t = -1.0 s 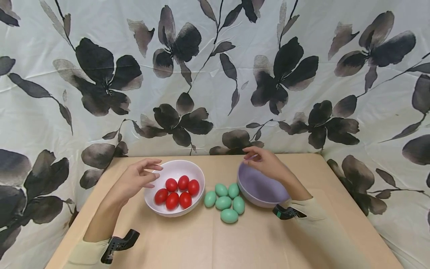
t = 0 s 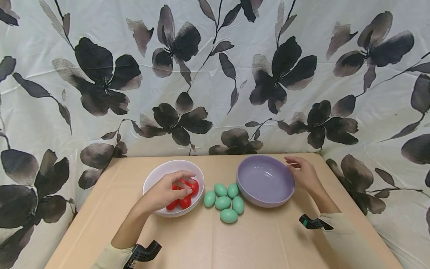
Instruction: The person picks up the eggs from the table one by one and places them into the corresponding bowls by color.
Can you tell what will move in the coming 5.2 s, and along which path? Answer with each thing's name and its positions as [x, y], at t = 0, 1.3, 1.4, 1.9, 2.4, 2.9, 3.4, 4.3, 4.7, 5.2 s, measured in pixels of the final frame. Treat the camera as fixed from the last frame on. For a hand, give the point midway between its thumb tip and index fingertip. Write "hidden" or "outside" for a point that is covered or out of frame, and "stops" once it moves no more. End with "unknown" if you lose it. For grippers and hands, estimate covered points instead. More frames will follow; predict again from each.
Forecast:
left hand: [192, 186] [220, 206] [222, 207] [225, 209] [226, 211] [227, 215] [229, 217] [231, 221] [231, 223] [231, 219]

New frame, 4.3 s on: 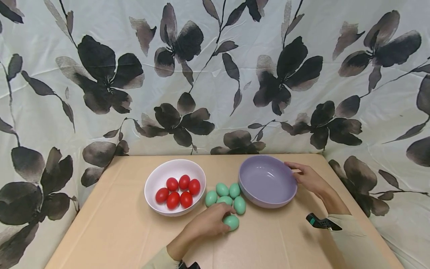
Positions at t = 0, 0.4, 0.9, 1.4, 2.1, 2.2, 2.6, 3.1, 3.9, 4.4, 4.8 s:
green egg: [230, 223] [230, 223] [228, 221] [226, 214] [238, 199] [239, 198] [245, 192] [251, 189] [257, 191] [256, 196] [254, 198]
left hand: [232, 224] [231, 225] [231, 221] [231, 214] [243, 197] [245, 196] [251, 193] [257, 189] [263, 192] [262, 198] [260, 198]
right hand: [288, 169] [288, 169] [289, 172] [290, 179] stops

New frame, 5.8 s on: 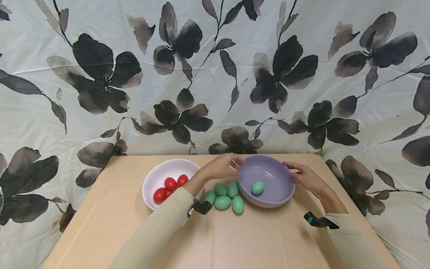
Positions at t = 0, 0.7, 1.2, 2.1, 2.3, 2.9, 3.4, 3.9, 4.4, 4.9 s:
green egg: [220, 189] [220, 189] [221, 189] [222, 185] [221, 184] [223, 177] [225, 174] [235, 172] [242, 172] [249, 174]
left hand: [241, 169] [226, 181] [220, 190] [221, 187] [221, 184] [223, 178] [226, 175] [236, 172] [244, 173] [251, 175]

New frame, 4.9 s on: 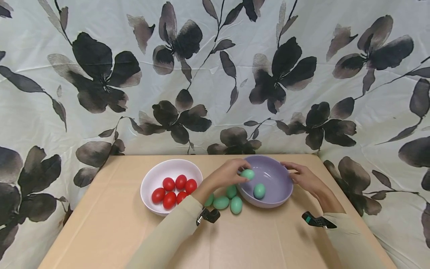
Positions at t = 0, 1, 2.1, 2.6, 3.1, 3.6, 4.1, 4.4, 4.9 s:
green egg: [247, 175] [253, 182] [253, 186] [254, 180] stops
left hand: [249, 175] [255, 184] [256, 187] [251, 175] [240, 167] [227, 174] [225, 181] [227, 183] [231, 188]

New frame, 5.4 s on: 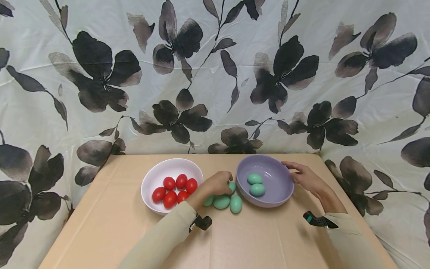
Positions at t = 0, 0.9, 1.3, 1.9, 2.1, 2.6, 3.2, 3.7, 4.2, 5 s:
green egg: [231, 188] [229, 180] [227, 176] [231, 169] [233, 168] [240, 168] [247, 171] [253, 174] [254, 177] [256, 181]
left hand: [230, 186] [229, 180] [228, 177] [232, 169] [234, 168] [240, 167] [248, 172] [255, 174] [256, 177] [257, 181]

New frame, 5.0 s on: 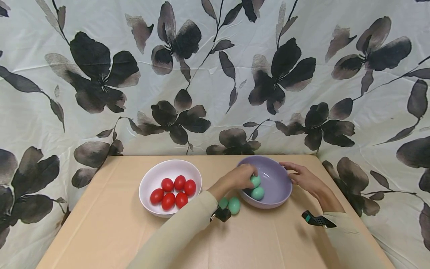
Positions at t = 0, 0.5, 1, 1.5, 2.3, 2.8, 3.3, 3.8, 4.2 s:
left hand: [255, 182] [254, 185] [252, 184] [244, 175] [225, 186] [225, 195] [225, 201] [223, 206] [223, 205]

